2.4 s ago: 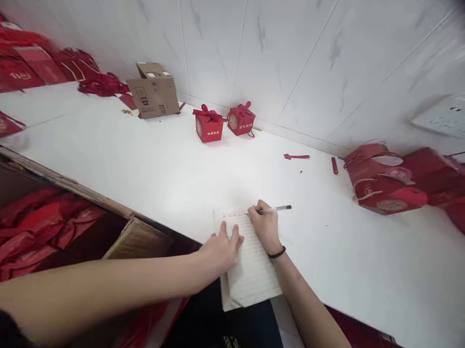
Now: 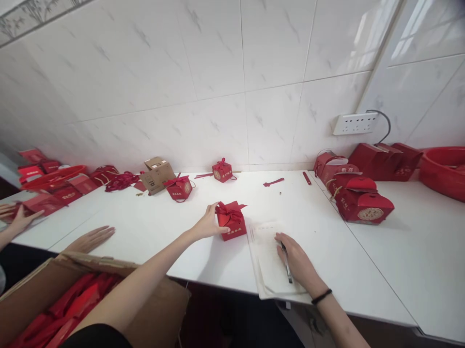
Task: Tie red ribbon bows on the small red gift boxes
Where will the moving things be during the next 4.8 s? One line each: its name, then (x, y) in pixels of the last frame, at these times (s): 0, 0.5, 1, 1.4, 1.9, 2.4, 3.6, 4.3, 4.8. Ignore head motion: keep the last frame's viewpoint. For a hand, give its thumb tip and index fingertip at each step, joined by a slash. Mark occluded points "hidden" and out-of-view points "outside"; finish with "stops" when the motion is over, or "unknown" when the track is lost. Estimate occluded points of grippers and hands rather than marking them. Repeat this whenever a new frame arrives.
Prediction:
small red gift box with ribbon bow: (232, 221) (233, 236) (233, 236) (232, 243) (234, 242) (237, 238) (241, 238) stops
clear pen with black ends: (286, 262) (271, 227) (263, 233) (262, 233) (265, 238) (272, 229) (242, 267) (263, 263) (269, 233)
left hand: (230, 230)/(220, 202) (223, 222)/(219, 211) (226, 225)/(227, 215) (224, 225)/(223, 225) (224, 225)/(221, 230) (223, 228)/(223, 228) (238, 237)/(238, 237) (241, 238)/(240, 238) (238, 233)/(237, 237)
right hand: (279, 245)/(273, 239) (257, 215)/(256, 222) (247, 224)/(250, 220) (247, 228)/(250, 223) (247, 228)/(251, 229) (253, 222)/(260, 223) (235, 251)/(230, 258) (248, 246)/(244, 244) (251, 225)/(257, 228)

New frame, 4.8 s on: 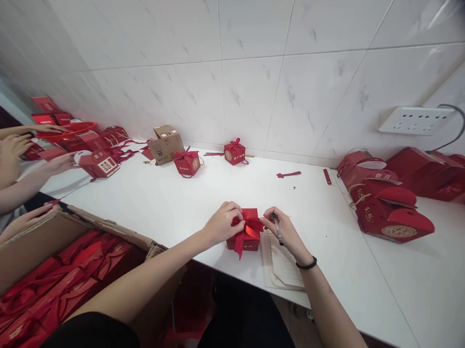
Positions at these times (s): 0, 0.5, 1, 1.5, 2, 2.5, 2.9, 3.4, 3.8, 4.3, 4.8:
clear pen with black ends: (278, 229) (278, 236) (281, 241) (298, 241) (240, 260) (225, 275) (276, 232) (273, 257) (274, 230) (260, 224) (271, 225)
left hand: (243, 222)/(241, 225) (240, 219)/(240, 222) (241, 219)/(240, 223) (242, 219)/(240, 223) (242, 219)/(240, 222) (242, 219)/(240, 223) (243, 219)/(241, 222) (243, 219)/(241, 222) (237, 213)/(231, 214) (231, 209)/(227, 219) (231, 212)/(226, 221)
right hand: (259, 217)/(265, 220) (256, 228)/(265, 229) (257, 231)/(268, 232) (270, 231)/(282, 232) (241, 244)/(234, 253) (227, 252)/(221, 266) (266, 218)/(270, 223) (256, 242)/(268, 247) (265, 215)/(271, 216) (250, 213)/(258, 217) (255, 213)/(267, 220)

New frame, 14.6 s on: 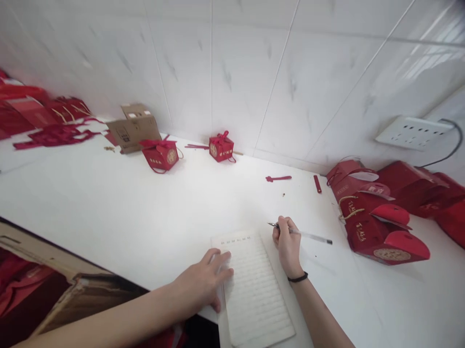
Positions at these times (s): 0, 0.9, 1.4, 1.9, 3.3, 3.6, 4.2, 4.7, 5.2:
small red gift box with bow and cord handle: (161, 156) (160, 157) (184, 175) (218, 257) (219, 262) (218, 263) (221, 264) stops
clear pen with black ends: (302, 233) (268, 239) (281, 231) (301, 254) (258, 308) (254, 320) (261, 337) outside (193, 344)
left hand: (216, 309)/(230, 275) (168, 155)/(144, 142) (181, 175)/(168, 157) (187, 254)/(217, 220) (216, 250)/(213, 254) (218, 251)/(214, 255) (216, 256)/(215, 259) (213, 256)/(219, 262) (208, 255)/(215, 260)
right hand: (278, 218)/(281, 233) (243, 227)/(245, 240) (257, 219)/(257, 230) (279, 226)/(270, 231) (243, 271)/(253, 281) (240, 281)/(250, 293) (241, 290)/(255, 304) (232, 320)/(242, 323) (202, 304)/(185, 312)

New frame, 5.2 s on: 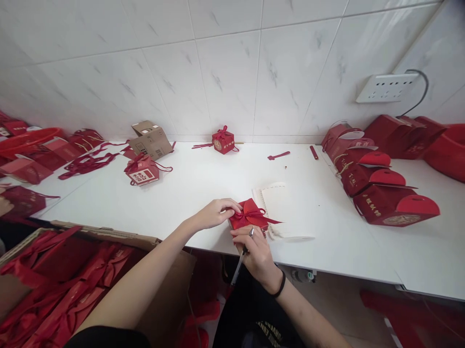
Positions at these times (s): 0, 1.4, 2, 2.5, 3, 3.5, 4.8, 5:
clear pen with black ends: (241, 258) (265, 223) (268, 227) (283, 222) (281, 222) (277, 223) (276, 223) (274, 224)
left hand: (236, 213)/(242, 217) (246, 218)/(247, 218) (250, 214)/(251, 217) (248, 214)/(250, 218) (250, 212)/(247, 222) (250, 210)/(247, 220) (231, 215)/(232, 213) (233, 215)/(233, 215)
right hand: (241, 239)/(231, 243) (258, 210)/(257, 208) (256, 210)/(258, 208) (257, 208)/(258, 210) (253, 209)/(255, 210) (251, 211)/(256, 211) (260, 207)/(265, 208) (258, 208)/(264, 208)

